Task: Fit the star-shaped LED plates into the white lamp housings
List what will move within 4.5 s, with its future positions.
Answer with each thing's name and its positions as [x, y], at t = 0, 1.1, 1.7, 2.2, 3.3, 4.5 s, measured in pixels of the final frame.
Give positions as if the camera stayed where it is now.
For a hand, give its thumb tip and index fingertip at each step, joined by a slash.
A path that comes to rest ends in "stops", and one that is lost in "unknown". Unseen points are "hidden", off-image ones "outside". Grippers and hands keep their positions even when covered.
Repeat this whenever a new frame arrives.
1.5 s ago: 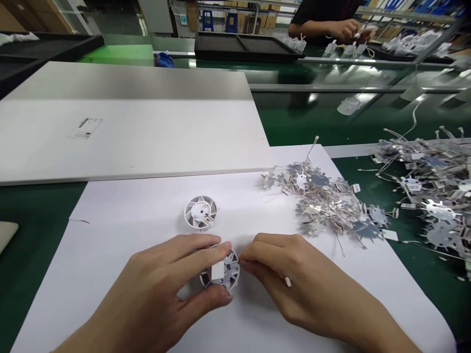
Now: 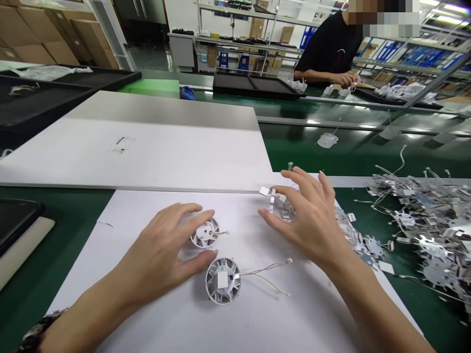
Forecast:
star-shaped LED plate with wire: [280, 203] [359, 158] [198, 248] [186, 258] [189, 267] [207, 229]
left hand: [210, 245]/[213, 214] [186, 250]/[197, 224] [186, 260]/[191, 271] [178, 214]/[197, 235] [187, 259]/[202, 244] [206, 238]/[210, 214]
right hand: [264, 206]/[268, 195] [372, 148]/[325, 161] [189, 273]/[169, 226] [215, 231]/[204, 258] [200, 255]/[219, 280] [216, 223]/[227, 246]

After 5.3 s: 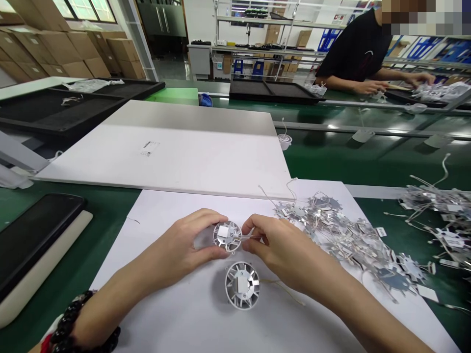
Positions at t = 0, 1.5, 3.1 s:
white round lamp housing: [227, 237] [228, 240] [250, 238]
star-shaped LED plate with wire: [227, 234] [228, 236] [250, 236]
left hand: [228, 244]/[231, 225] [234, 245]/[236, 229] [223, 214]/[221, 204]
right hand: [248, 241]/[243, 241] [258, 245]/[255, 258] [260, 252]/[249, 228]

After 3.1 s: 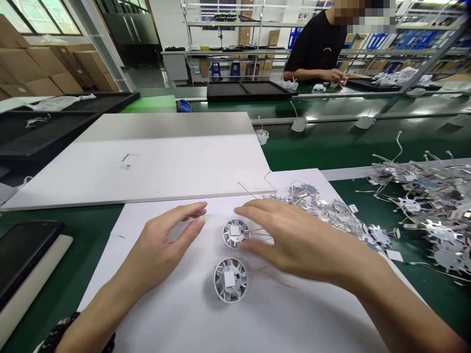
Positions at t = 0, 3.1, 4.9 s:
right hand: [246, 245]/[235, 224] [318, 123]/[323, 120] [218, 284]/[186, 251]

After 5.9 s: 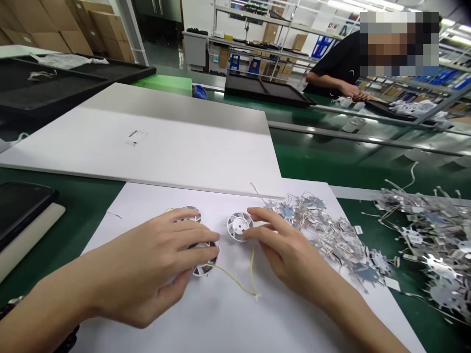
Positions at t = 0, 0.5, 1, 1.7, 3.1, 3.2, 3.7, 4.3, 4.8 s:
white round lamp housing: [202, 260] [228, 270] [226, 276] [231, 282] [229, 278] [229, 278] [227, 277] [225, 277] [227, 285]
white round lamp housing: [239, 227] [248, 233] [244, 234] [239, 236] [242, 235] [242, 235] [242, 235] [232, 237] [233, 241]
star-shaped LED plate with wire: hidden hidden hidden [290, 212] [290, 212] [290, 212] [290, 212] [290, 212] [282, 221]
left hand: [191, 262]/[213, 268] [234, 292]/[231, 277] [237, 312]/[238, 291] [239, 303]/[238, 295] [238, 299]/[236, 278] [239, 298]/[236, 278] [239, 298]/[237, 280] [227, 291]/[233, 281] [238, 321]/[244, 283]
right hand: [267, 235]/[241, 239] [253, 242]/[246, 224] [259, 232]/[260, 248] [257, 233]/[259, 253] [262, 287]/[261, 301] [256, 282]/[268, 301] [261, 242]/[258, 257] [249, 241]/[247, 256] [273, 208]/[266, 214]

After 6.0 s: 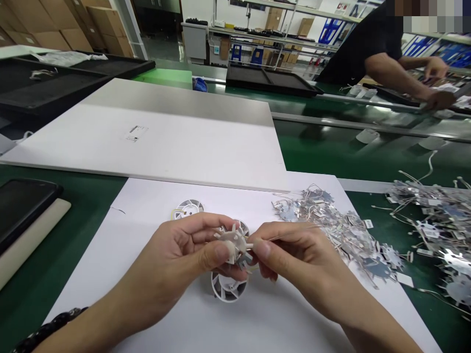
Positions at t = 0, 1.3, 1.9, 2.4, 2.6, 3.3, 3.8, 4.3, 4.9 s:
white round lamp housing: [239, 229] [239, 229] [239, 229] [239, 229] [236, 236] [240, 236] [241, 235] [241, 233] [248, 220]
star-shaped LED plate with wire: [235, 245] [232, 248] [232, 238] [235, 232] [234, 234] [232, 236] [232, 235] [232, 237] [232, 241]
left hand: [245, 252]/[248, 234] [229, 228]/[229, 234] [234, 246]/[233, 214] [232, 244]/[238, 213] [234, 248]/[240, 219] [229, 246]/[239, 225] [229, 244]/[241, 230] [227, 241]/[239, 228] [243, 244]/[236, 230]
right hand: [243, 241]/[238, 273] [237, 243]/[235, 260] [239, 236]/[246, 258] [244, 229]/[257, 247] [242, 233]/[260, 251] [242, 234]/[259, 253] [242, 233]/[259, 250] [243, 235]/[259, 250] [244, 236]/[259, 254]

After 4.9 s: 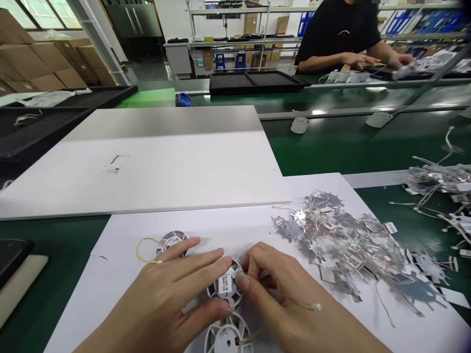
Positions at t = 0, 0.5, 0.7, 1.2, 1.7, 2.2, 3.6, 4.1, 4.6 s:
white round lamp housing: [226, 283] [223, 273] [220, 272] [225, 277] [231, 279] [236, 275] [244, 295] [251, 332] [228, 265]
star-shaped LED plate with wire: [227, 283] [225, 284] [225, 283] [227, 283] [226, 282] [227, 282] [225, 271] [230, 273] [220, 244]
left hand: [233, 299]/[231, 267] [233, 295]/[227, 270] [236, 290]/[227, 270] [237, 291]/[231, 269] [231, 297]/[228, 263] [226, 301]/[234, 275] [219, 287]/[232, 251] [235, 339]/[239, 270] [221, 275]/[229, 249]
right hand: [241, 273]/[262, 298] [244, 279]/[251, 299] [248, 279]/[255, 299] [249, 272]/[259, 301] [257, 281]/[245, 294] [252, 281]/[242, 298] [241, 270]/[253, 298] [243, 286]/[258, 297] [260, 250]/[253, 245]

